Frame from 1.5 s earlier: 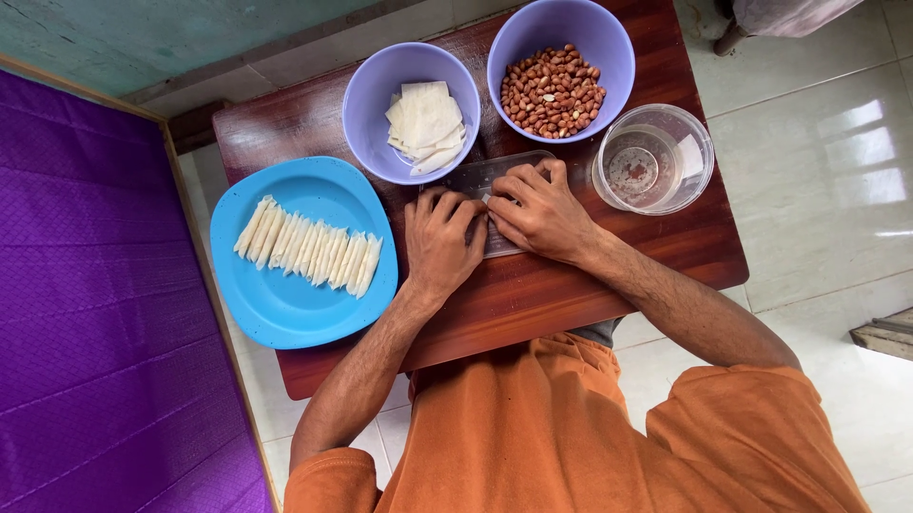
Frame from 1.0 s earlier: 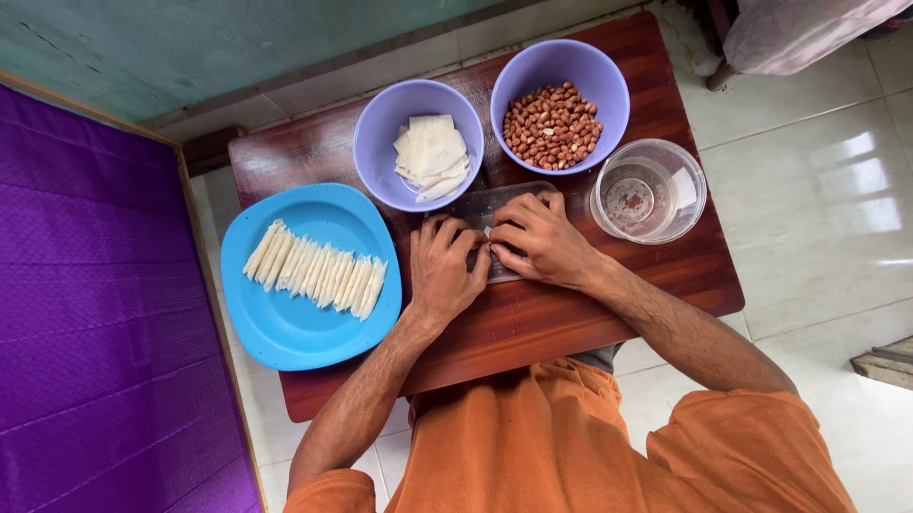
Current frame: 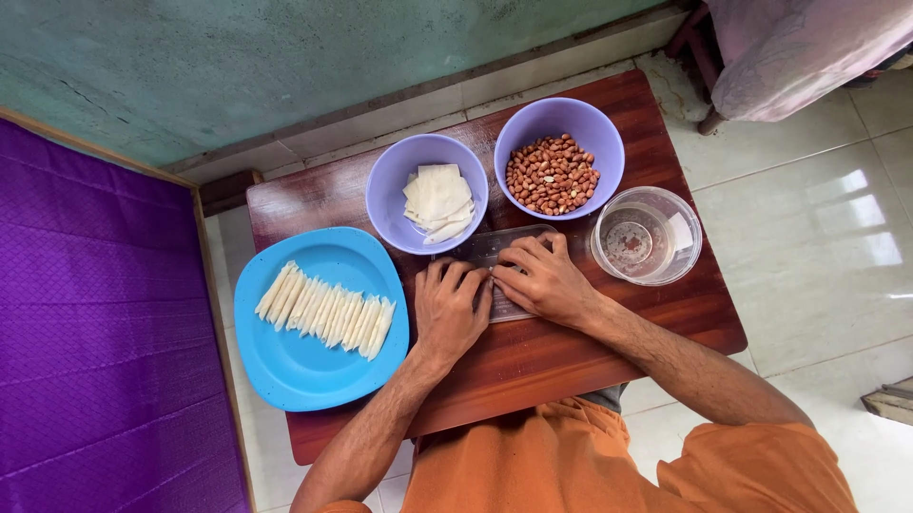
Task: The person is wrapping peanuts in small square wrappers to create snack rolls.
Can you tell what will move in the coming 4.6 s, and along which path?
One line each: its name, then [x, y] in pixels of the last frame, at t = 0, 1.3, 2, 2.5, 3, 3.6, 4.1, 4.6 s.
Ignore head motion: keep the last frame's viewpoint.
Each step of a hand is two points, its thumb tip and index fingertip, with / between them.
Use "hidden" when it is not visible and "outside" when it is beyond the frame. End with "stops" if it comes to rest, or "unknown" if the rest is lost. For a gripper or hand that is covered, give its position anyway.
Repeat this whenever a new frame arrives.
rolled white peanut snack wrapper: [489, 274] [475, 239] [472, 224] [465, 224] [466, 233] [471, 238] stops
left hand: [487, 279]/[487, 274] [500, 257]/[492, 225] [493, 245]/[482, 228] [485, 242]/[476, 227] [487, 255]/[461, 208] [490, 261]/[463, 211] stops
right hand: [499, 276]/[496, 270] [492, 241]/[494, 227] [495, 252]/[505, 219] [482, 246]/[486, 243] [482, 253]/[490, 246] [491, 258]/[509, 263] [491, 255]/[514, 266] [492, 255]/[515, 258]

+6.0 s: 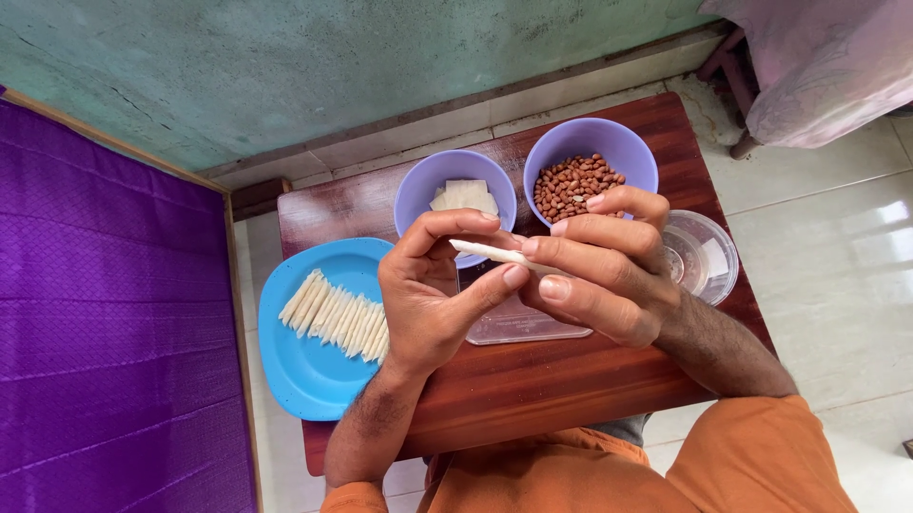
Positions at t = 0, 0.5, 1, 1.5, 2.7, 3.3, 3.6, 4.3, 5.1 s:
rolled white peanut snack wrapper: [502, 255] [505, 258] [497, 254] [498, 255] [500, 258] [478, 247] [483, 247] [494, 245] [497, 249]
left hand: [517, 279]/[489, 227] [524, 283]/[496, 227] [515, 274]/[487, 226] [516, 277]/[486, 227] [512, 274]/[491, 230] [486, 253]/[443, 218] [490, 255]/[450, 223] [498, 266]/[426, 207] [481, 265]/[466, 244]
right hand: [513, 277]/[549, 289] [528, 288]/[559, 294] [516, 276]/[547, 288] [510, 269]/[545, 282] [509, 265]/[548, 278] [500, 271]/[545, 253] [496, 266]/[539, 241] [502, 266]/[513, 230] [513, 261]/[522, 244]

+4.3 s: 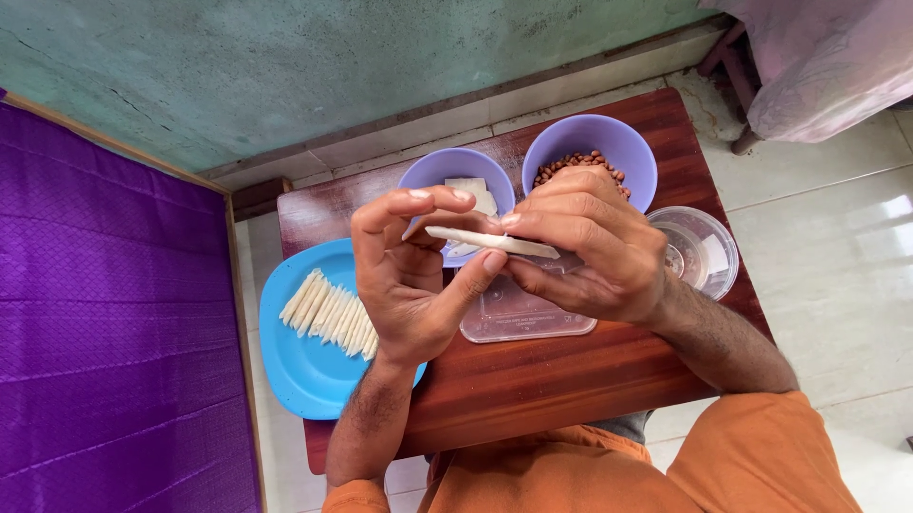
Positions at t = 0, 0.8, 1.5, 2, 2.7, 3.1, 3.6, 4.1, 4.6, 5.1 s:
rolled white peanut snack wrapper: [492, 242] [495, 247] [488, 250] [477, 244] [472, 246] [474, 243] [477, 237] [431, 286] [343, 354] [286, 341]
left hand: [496, 264]/[424, 204] [479, 263]/[465, 242] [504, 272]/[483, 222] [473, 252]/[446, 206] [468, 248]/[428, 195] [475, 250]/[434, 199] [496, 247]/[464, 194] [456, 291]/[441, 266] [351, 360]/[345, 357] [283, 358]/[267, 351]
right hand: [500, 263]/[511, 227] [511, 258]/[520, 241] [512, 261]/[510, 242] [516, 276]/[521, 240] [537, 286]/[537, 262] [518, 268]/[524, 260] [511, 237]/[498, 225] [452, 279]/[447, 278] [362, 340]/[358, 337] [316, 323]/[311, 321]

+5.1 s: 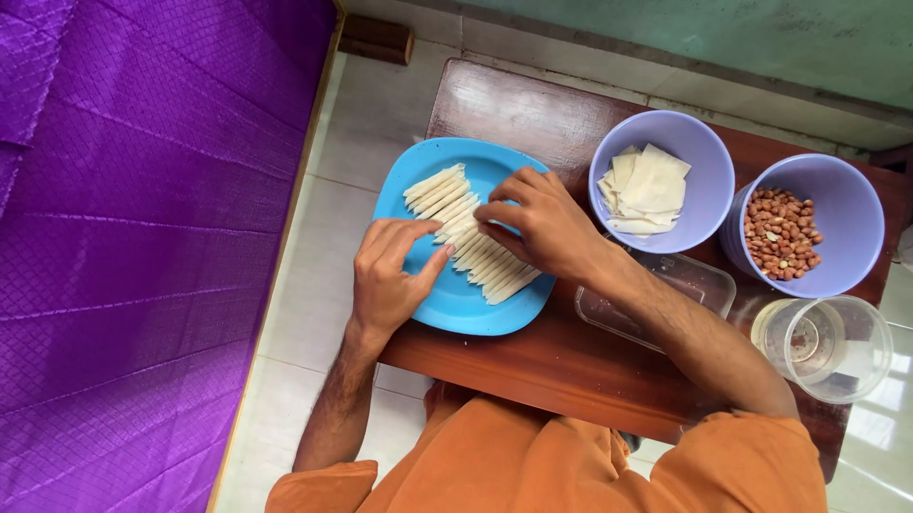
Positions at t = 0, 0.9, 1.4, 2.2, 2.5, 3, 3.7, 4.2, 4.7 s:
rolled white peanut snack wrapper: [458, 225] [441, 208] [435, 186] [439, 185] [449, 182] hidden hidden hidden hidden
small square white wrapper: hidden hidden hidden hidden hidden [663, 189] [691, 195] [696, 196] [694, 176]
left hand: [446, 241]/[442, 226] [427, 227]/[427, 218] [429, 221]/[422, 199] [429, 218]/[429, 195] [447, 223]/[447, 199] [608, 209]/[621, 190] [657, 166]/[659, 163] [660, 198]/[663, 185] [693, 165]/[670, 159]
right hand: [485, 223]/[484, 219] [465, 199]/[465, 198] [470, 187]/[460, 177] [476, 194]/[457, 183] [538, 210]/[531, 195] [680, 215]/[682, 170] [753, 206]/[751, 194] [742, 196]/[744, 183] [709, 237]/[711, 217]

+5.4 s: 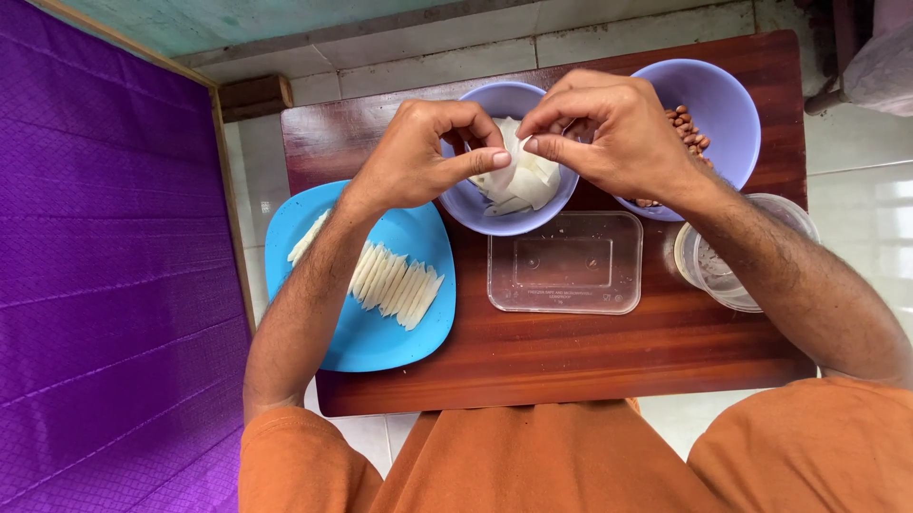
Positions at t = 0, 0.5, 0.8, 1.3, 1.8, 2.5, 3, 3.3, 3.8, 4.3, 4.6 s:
small square white wrapper: [504, 157] [524, 177] [522, 168] [543, 187] [570, 245] [562, 279] [591, 295] [579, 293] [581, 284] [578, 288] [577, 279]
left hand: [504, 165]/[495, 157] [518, 185]/[528, 128] [522, 180]/[518, 118] [541, 229]/[536, 148] [561, 273]/[554, 206] [544, 281]/[527, 252] [589, 310]/[566, 234] [567, 295]/[550, 244] [567, 286]/[550, 242] [562, 285]/[549, 241] [552, 279]/[547, 246]
right hand: [531, 148]/[526, 138] [564, 177]/[545, 164] [545, 201]/[527, 150] [567, 181]/[562, 160] [585, 238]/[577, 224] [578, 290]/[579, 232] [599, 285]/[589, 240] [590, 307]/[583, 249] [603, 292]/[605, 235] [584, 279]/[581, 232] [592, 257]/[584, 226]

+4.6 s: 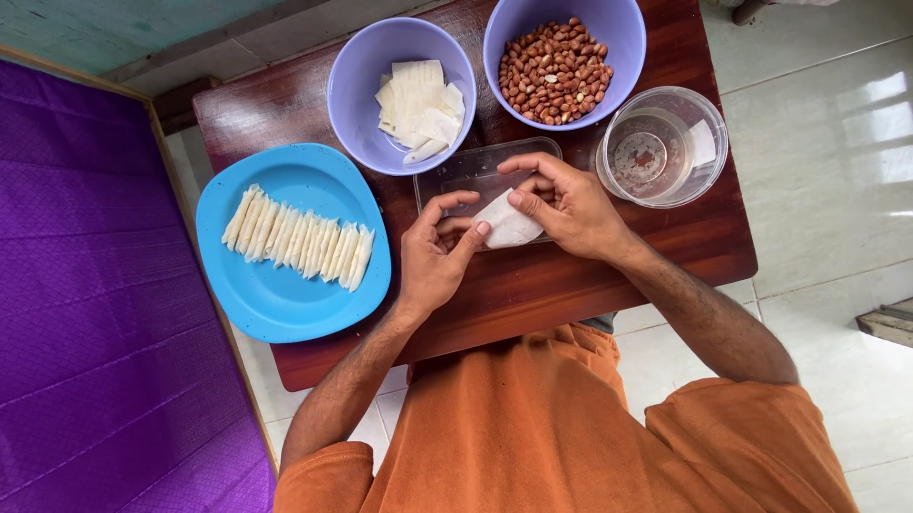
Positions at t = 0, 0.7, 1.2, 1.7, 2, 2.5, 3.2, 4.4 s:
small square white wrapper: [506, 221] [497, 198] [506, 191] stops
left hand: [483, 226]/[473, 195] [496, 233]/[486, 206] [513, 187]/[513, 157] [540, 91]/[538, 35] [538, 83]/[541, 28] [532, 52]/outside [517, 52]/[546, 16] [526, 75]/[535, 37]
right hand: [514, 196]/[503, 167] [515, 194]/[512, 176] [586, 89]/[573, 63] [574, 112]/[564, 39] [566, 96]/[563, 53] [584, 47]/[576, 38] [589, 31]/[565, 31] [573, 37]/[569, 34]

